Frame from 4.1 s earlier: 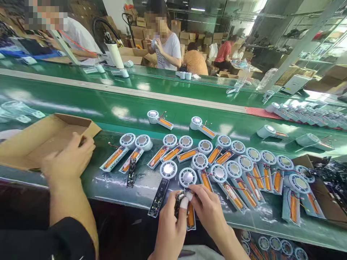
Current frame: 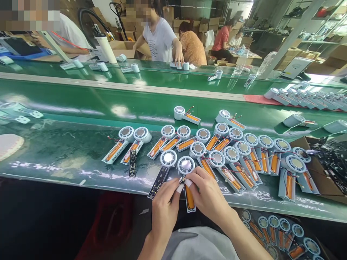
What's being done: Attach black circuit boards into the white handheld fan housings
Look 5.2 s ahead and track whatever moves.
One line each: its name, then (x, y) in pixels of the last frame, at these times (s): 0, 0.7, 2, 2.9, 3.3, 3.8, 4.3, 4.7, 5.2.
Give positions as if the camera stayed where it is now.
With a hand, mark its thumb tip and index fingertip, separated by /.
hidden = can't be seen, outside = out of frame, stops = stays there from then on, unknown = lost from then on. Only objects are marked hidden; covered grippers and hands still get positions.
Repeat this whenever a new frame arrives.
black circuit board: (178, 186) (180, 186) (179, 190) (178, 188) (175, 192) (176, 193) (177, 193) (177, 193) (175, 199)
left hand: (178, 187)/(184, 180) (180, 188)/(183, 183) (176, 187)/(186, 187) (174, 192)/(183, 184) (179, 189)/(182, 193) (180, 191)/(182, 196) (179, 194)/(182, 189) (180, 193)/(183, 189) (177, 196)/(181, 185)
right hand: (190, 180)/(184, 183) (191, 181)/(186, 183) (188, 181)/(183, 184) (186, 186)/(183, 186) (187, 190)/(180, 193) (185, 193)/(178, 197) (189, 190)/(179, 188) (188, 189)/(181, 190) (191, 185)/(184, 187)

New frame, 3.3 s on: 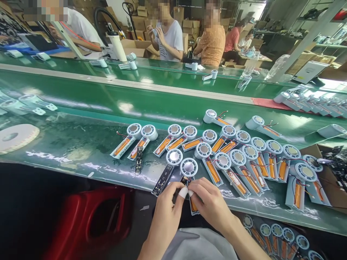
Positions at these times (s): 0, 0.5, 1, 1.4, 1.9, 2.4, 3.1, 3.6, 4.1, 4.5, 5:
black circuit board: (181, 190) (181, 192) (182, 191) (182, 191) (180, 197) (178, 198) (182, 190) (182, 193) (180, 195) (180, 191) (178, 197)
left hand: (185, 188)/(188, 192) (186, 190)/(187, 195) (185, 192)/(187, 188) (186, 192)/(188, 188) (182, 194)/(187, 184) (183, 194)/(186, 185) (182, 191)/(190, 186) (180, 195)/(189, 191) (180, 197)/(185, 180) (176, 202)/(192, 185) (179, 196)/(182, 187)
right hand: (193, 190)/(186, 192) (190, 192)/(184, 195) (194, 189)/(185, 187) (193, 188)/(187, 189) (197, 185)/(190, 186) (195, 185)/(188, 187) (193, 188)/(190, 184) (189, 189)/(189, 192) (197, 196)/(187, 193) (196, 182)/(194, 185) (191, 187)/(186, 190)

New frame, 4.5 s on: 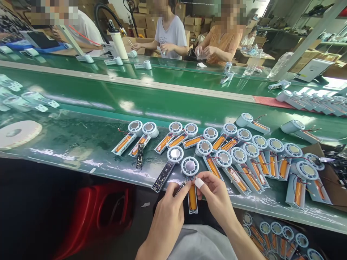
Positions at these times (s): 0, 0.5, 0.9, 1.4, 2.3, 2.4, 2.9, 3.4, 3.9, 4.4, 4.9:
white fan housing with orange battery: (191, 183) (191, 184) (190, 181) (190, 182) (190, 184) (192, 189) (190, 187) (193, 190) (199, 185) (204, 185) (195, 180)
black circuit board: (181, 188) (178, 193) (180, 191) (176, 196) (203, 209) (209, 215) (213, 189) (202, 208) (209, 205) (218, 204) (206, 190)
left hand: (176, 198)/(192, 182) (180, 193)/(182, 184) (177, 195)/(185, 185) (180, 194)/(189, 184) (189, 191)/(188, 186) (196, 192)/(195, 189) (193, 183)/(193, 180) (193, 184)/(194, 185) (195, 188)/(199, 176) (207, 185)/(206, 174) (197, 178)/(200, 180)
right hand: (196, 178)/(195, 182) (191, 184)/(186, 186) (193, 183)/(186, 183) (192, 182)/(188, 183) (199, 192)/(194, 186) (201, 197)/(195, 192) (206, 187)/(204, 177) (198, 212)/(195, 223) (205, 192)/(211, 220) (215, 185)/(215, 209) (210, 194)/(206, 184)

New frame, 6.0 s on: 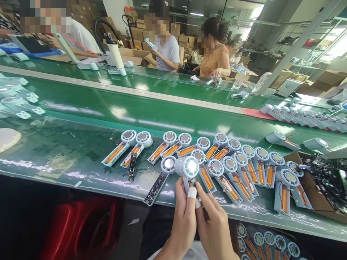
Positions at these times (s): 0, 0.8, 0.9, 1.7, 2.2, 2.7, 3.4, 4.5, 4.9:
white fan housing with orange battery: (192, 185) (186, 185) (187, 183) (188, 182) (186, 182) (187, 180) (190, 181) (183, 176) (223, 115)
black circuit board: (197, 196) (190, 199) (191, 196) (191, 192) (190, 194) (190, 192) (194, 194) (184, 180) (206, 159)
white fan housing with black circuit board: (162, 178) (162, 178) (162, 180) (164, 179) (164, 181) (162, 183) (165, 178) (170, 182) (212, 117)
left hand: (191, 186)/(187, 175) (171, 199)/(175, 191) (156, 193)/(161, 183) (158, 198)/(161, 189) (160, 193)/(163, 182) (160, 189)/(165, 182) (163, 191)/(166, 182) (118, 193)/(142, 183) (181, 180)/(182, 175)
right hand: (199, 202)/(194, 182) (192, 211)/(191, 188) (193, 207)/(192, 183) (195, 210)/(189, 190) (191, 206)/(189, 183) (189, 203)/(192, 178) (192, 203)/(191, 185) (171, 196)/(176, 195) (221, 118)/(218, 134)

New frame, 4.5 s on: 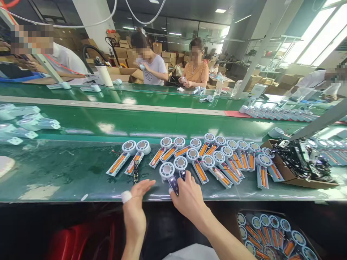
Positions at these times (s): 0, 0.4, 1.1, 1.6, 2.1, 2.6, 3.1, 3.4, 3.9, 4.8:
white fan housing with orange battery: (182, 173) (206, 118) (222, 120) stops
black circuit board: (183, 176) (199, 155) (223, 124) stops
white fan housing with black circuit board: (172, 181) (199, 120) (216, 121) stops
white fan housing with orange battery: (197, 165) (197, 165) (197, 165) (195, 164) (191, 170) (191, 171) (196, 171) (193, 174) (192, 176) (191, 183)
black circuit board: hidden hidden hidden hidden hidden (299, 148) (213, 179) (173, 182) (176, 181) (172, 189)
left hand: (131, 191)/(149, 183) (181, 175)/(182, 172) (188, 165)/(187, 156) (197, 163)/(191, 152) (192, 171)/(190, 160) (191, 175)/(190, 164) (199, 183)/(199, 169) (179, 186)/(178, 180) (182, 183)/(182, 186) (178, 187)/(175, 202)
right hand: (175, 190)/(179, 189) (205, 121)/(206, 134) (224, 168)/(221, 166) (222, 181)/(217, 173) (300, 154)/(306, 152) (301, 145)/(308, 146) (224, 180)/(218, 180) (196, 172)/(196, 166) (195, 181)/(187, 181) (190, 184)/(183, 184)

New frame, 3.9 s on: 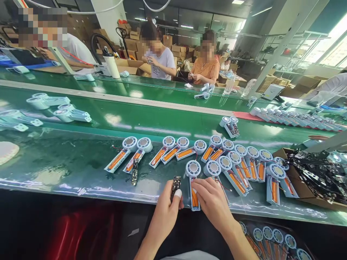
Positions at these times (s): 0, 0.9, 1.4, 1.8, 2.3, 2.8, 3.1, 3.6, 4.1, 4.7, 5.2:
white fan housing with orange battery: (194, 183) (192, 189) (192, 189) (192, 190) (192, 190) (193, 190) (193, 190) (193, 190) (194, 190) (184, 195) (184, 197)
black circuit board: (176, 187) (171, 195) (172, 188) (175, 189) (175, 190) (173, 191) (179, 194) (182, 193) (183, 194) (177, 193) (174, 195)
left hand: (182, 190)/(182, 192) (177, 194)/(173, 209) (175, 189)/(178, 185) (183, 187)/(182, 196) (184, 188)/(182, 198) (179, 189)/(181, 191) (180, 195)/(182, 205) (176, 200)/(185, 198) (178, 198)/(185, 205) (175, 196)/(182, 194) (174, 198)/(181, 197)
right hand: (197, 189)/(187, 188) (190, 191)/(183, 191) (193, 192)/(183, 188) (192, 191)/(185, 184) (189, 193)/(182, 191) (190, 192)/(184, 193) (189, 190)/(184, 191) (190, 189)/(186, 194) (192, 191)/(184, 192) (195, 203)/(187, 202) (183, 191)/(182, 190)

